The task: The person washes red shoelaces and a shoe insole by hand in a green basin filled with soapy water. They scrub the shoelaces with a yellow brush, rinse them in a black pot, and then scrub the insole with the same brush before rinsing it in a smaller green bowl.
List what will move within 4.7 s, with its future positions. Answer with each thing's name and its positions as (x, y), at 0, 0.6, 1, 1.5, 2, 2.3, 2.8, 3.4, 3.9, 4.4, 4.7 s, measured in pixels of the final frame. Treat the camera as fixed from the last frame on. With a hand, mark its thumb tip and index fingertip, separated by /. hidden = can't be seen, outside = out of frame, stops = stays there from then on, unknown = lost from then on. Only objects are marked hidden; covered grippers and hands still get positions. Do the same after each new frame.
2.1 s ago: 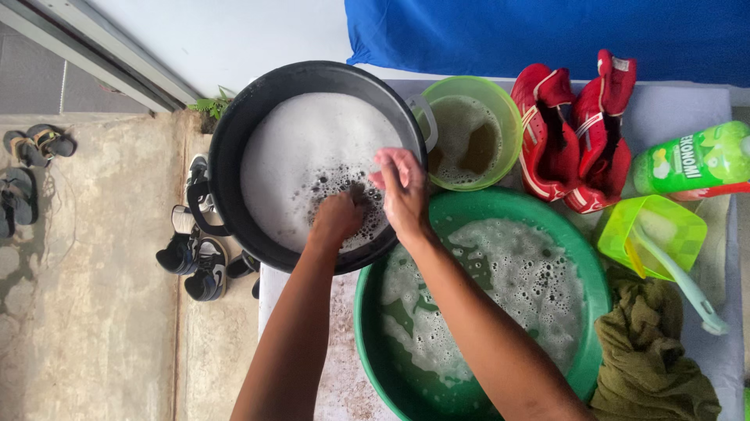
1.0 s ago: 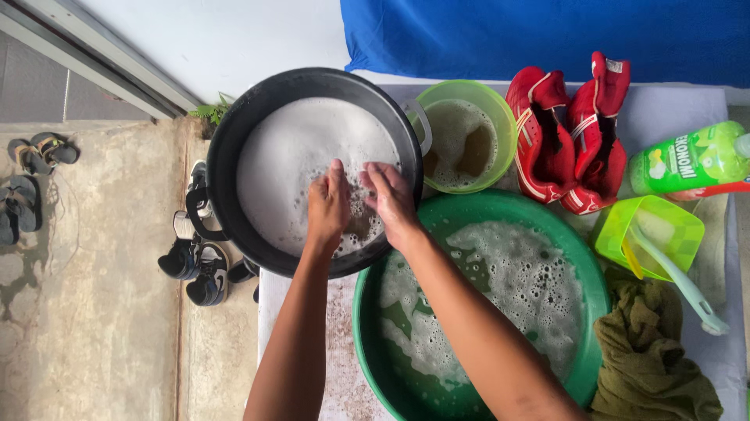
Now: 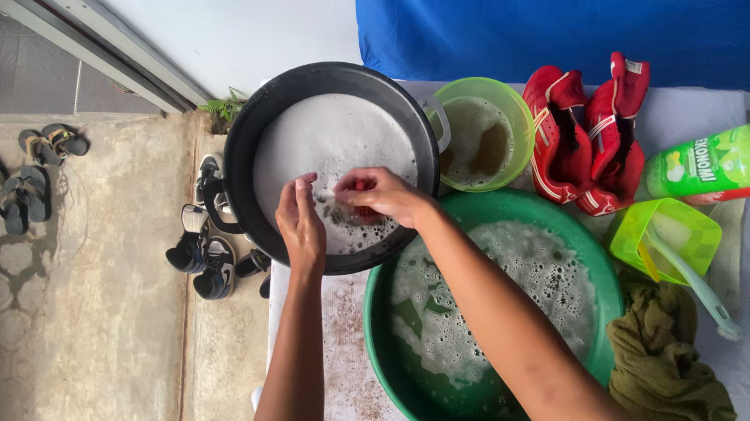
red shoelaces: (364, 199) (358, 192) (428, 178) (432, 160) (435, 146) (436, 139) (453, 144) (477, 150) (483, 136) hidden hidden
left hand: (299, 179)/(316, 179) (332, 172)/(344, 162) (369, 175)/(367, 160) (471, 162)/(454, 143) (444, 126)/(431, 124) (433, 106)/(425, 109) (462, 148)/(452, 152) (482, 115)/(484, 138) (493, 100)/(500, 92) (472, 116)/(471, 97) (455, 119)/(449, 107)
right hand: (343, 187)/(341, 195) (365, 149)/(365, 181) (429, 147)/(425, 173) (427, 162)/(441, 146) (416, 149)/(421, 149) (445, 99)/(436, 117) (526, 184)/(513, 185) (522, 151)/(515, 140) (490, 112)/(472, 113) (418, 131)/(413, 132) (407, 162)/(407, 165)

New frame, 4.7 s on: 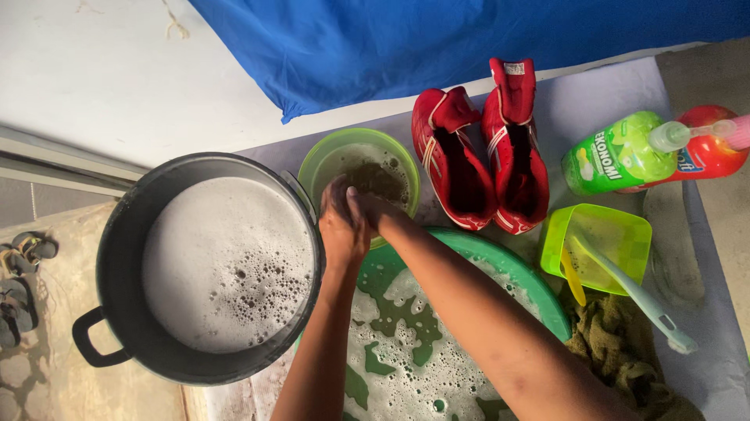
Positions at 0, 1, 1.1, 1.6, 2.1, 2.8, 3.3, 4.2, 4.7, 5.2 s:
red shoelaces: hidden (370, 204) (372, 206) (373, 213) (373, 218) (370, 210) (394, 199) (444, 176) (454, 164) hidden
left hand: (350, 191)/(345, 177) (323, 190)/(335, 168) (324, 188)/(337, 168) (326, 197)/(333, 172) (321, 195)/(325, 172) (319, 196)/(333, 172) (322, 197)/(333, 173) (392, 199)/(376, 177) (462, 253)/(449, 224) (467, 359)/(467, 340)
right hand: (348, 215)/(352, 216) (363, 153)/(366, 184) (367, 151)/(371, 185) (343, 200)/(351, 194) (348, 194)/(346, 199) (364, 153)/(363, 189) (361, 154)/(363, 186) (451, 175)/(441, 154) (468, 231)/(463, 223) (478, 359)/(476, 353)

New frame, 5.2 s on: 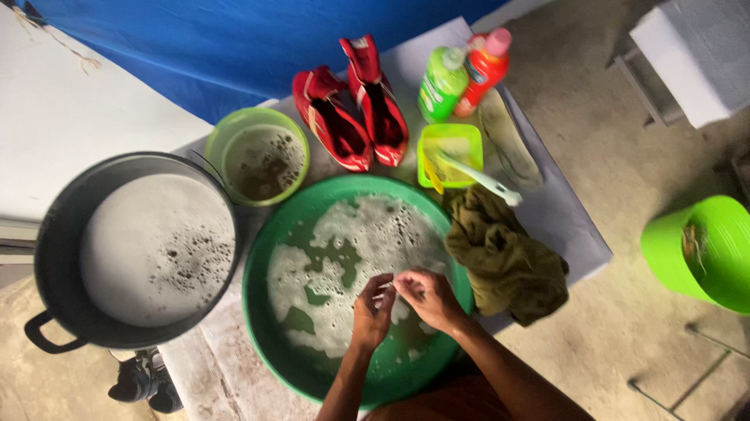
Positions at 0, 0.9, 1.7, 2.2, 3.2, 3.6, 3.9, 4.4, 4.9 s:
grey insole with mint underside: (507, 140) (507, 140) (516, 155) (483, 213) (444, 247) (445, 256) (446, 258) (425, 260) (401, 265)
grey insole with mint underside: hidden hidden (514, 198) (454, 219) (395, 303) (396, 294) (393, 293) (388, 297) (392, 302)
left hand: (392, 289)/(391, 278) (505, 246)/(504, 242) (535, 241)/(531, 238) (479, 240)/(479, 229) (386, 301)/(392, 295) (392, 297)/(391, 291) (393, 302)/(386, 290) (383, 304)/(384, 292) (379, 304)/(380, 290)
right hand: (398, 285)/(398, 284) (521, 207)/(522, 204) (534, 194)/(530, 198) (511, 264)/(507, 263) (459, 274)/(455, 285) (460, 268)/(454, 294) (460, 265)/(455, 296) (444, 269)/(452, 287) (428, 281)/(432, 285)

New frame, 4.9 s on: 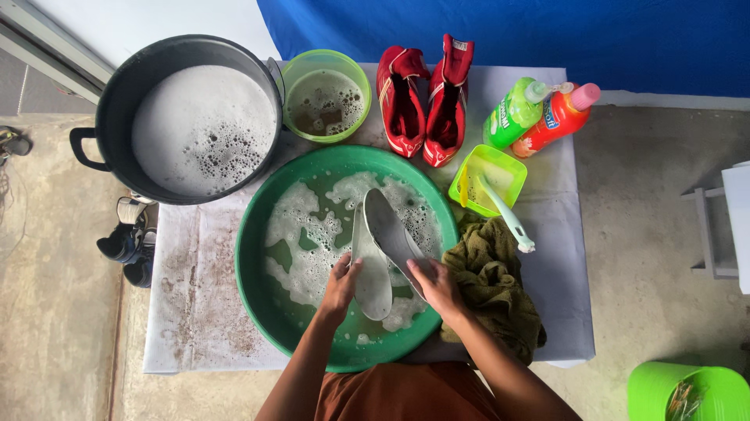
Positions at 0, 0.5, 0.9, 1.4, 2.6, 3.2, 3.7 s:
grey insole with mint underside: (395, 240) (391, 278) (388, 282) (383, 278) (462, 275) (500, 294) (502, 269)
grey insole with mint underside: (370, 267) (349, 243) (379, 258) (376, 268) (469, 257) hidden hidden
left hand: (358, 261)/(366, 253) (334, 249)/(346, 251) (372, 274)/(375, 265) (376, 283)/(378, 270) (421, 252)/(417, 244) (488, 283)/(484, 280) (518, 311)/(514, 301)
right hand: (411, 267)/(412, 275) (430, 282)/(431, 274) (412, 266)/(411, 244) (419, 235)/(415, 232) (516, 289)/(509, 282) (550, 311)/(545, 311) (512, 309)/(511, 303)

